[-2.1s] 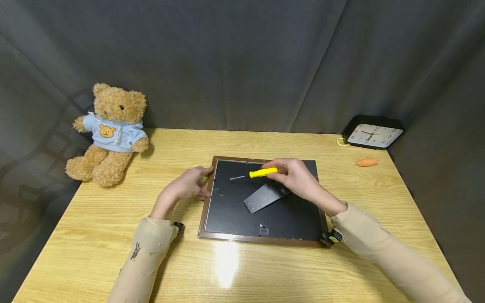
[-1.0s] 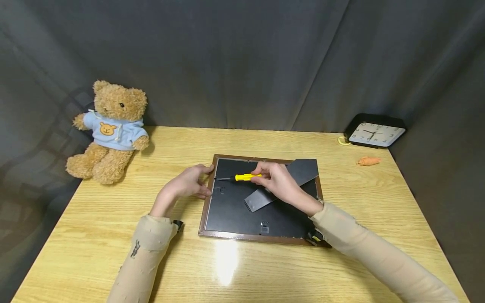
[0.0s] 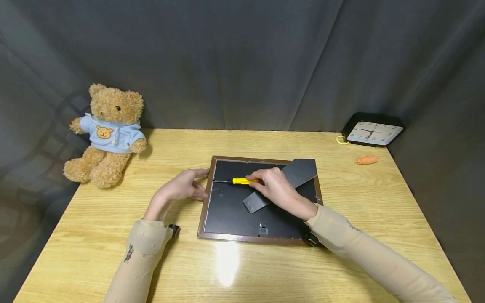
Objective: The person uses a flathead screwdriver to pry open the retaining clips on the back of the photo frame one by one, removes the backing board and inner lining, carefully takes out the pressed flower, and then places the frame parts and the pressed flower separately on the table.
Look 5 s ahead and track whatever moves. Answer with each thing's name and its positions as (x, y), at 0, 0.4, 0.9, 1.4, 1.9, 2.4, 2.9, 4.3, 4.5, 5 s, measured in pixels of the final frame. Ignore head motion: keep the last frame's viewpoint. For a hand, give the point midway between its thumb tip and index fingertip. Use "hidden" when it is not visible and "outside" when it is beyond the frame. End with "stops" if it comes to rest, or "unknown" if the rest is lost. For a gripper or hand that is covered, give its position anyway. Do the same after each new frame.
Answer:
yellow-handled flathead screwdriver: (236, 181) (236, 179) (229, 170) (214, 167) (210, 167) (229, 159) (301, 160) (373, 211) stops
right hand: (250, 183) (248, 181) (236, 167) (211, 160) (204, 160) (230, 151) (319, 162) (393, 229) (390, 230) (387, 228)

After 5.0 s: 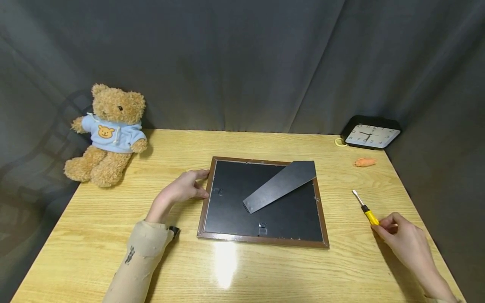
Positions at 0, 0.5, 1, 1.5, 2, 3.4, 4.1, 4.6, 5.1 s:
brown wooden photo frame: (262, 199) (262, 199) (262, 199) (263, 200) (262, 200) (265, 192) (261, 194) (254, 193) (249, 191)
black backing board with stand: (262, 199) (262, 199) (262, 199) (263, 199) (262, 199) (265, 192) (261, 193) (254, 192) (249, 190)
left hand: (209, 185) (208, 190) (208, 206) (208, 210) (209, 215) (201, 181) (201, 174) (209, 171) (210, 167)
right hand: (385, 229) (363, 183) (318, 154) (311, 161) (311, 162) (325, 178) (324, 199) (311, 212) (297, 215)

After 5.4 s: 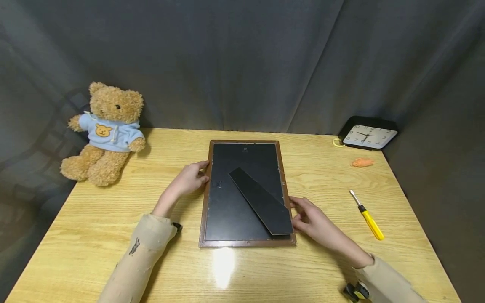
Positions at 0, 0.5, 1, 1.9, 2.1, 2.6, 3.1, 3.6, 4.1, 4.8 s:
right hand: (293, 210) (289, 209) (256, 191) (252, 197) (252, 196) (253, 196) (253, 197) (254, 196) (253, 197) (255, 190)

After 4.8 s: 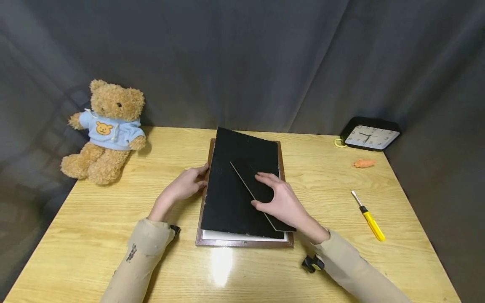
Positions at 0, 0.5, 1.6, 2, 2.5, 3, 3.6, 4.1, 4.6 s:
black backing board with stand: (245, 183) (240, 190) (241, 190) (241, 190) (241, 191) (242, 190) (248, 190) (272, 192) (303, 196)
right hand: (256, 190) (249, 197) (280, 186) (283, 182) (281, 185) (281, 188) (288, 188) (313, 189) (347, 196)

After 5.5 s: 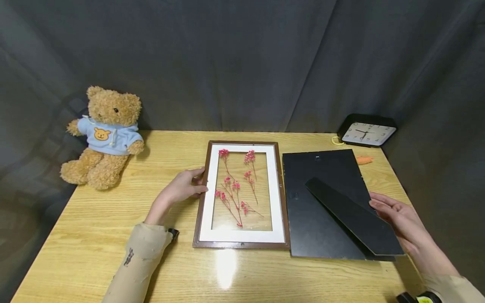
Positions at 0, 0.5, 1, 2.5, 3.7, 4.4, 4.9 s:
right hand: (376, 200) (368, 201) (363, 201) (364, 196) (274, 167) (256, 166) (260, 164)

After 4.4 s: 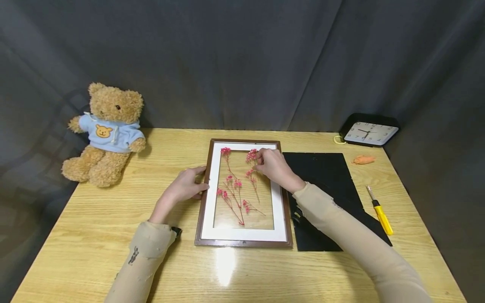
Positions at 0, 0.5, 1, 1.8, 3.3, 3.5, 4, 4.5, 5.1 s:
pink pressed flower sprig: (255, 161) (254, 160) (257, 157) (309, 209) (324, 271) stops
right hand: (258, 165) (262, 163) (267, 162) (321, 217) (336, 275) (330, 245) (285, 193) (266, 177) (247, 168)

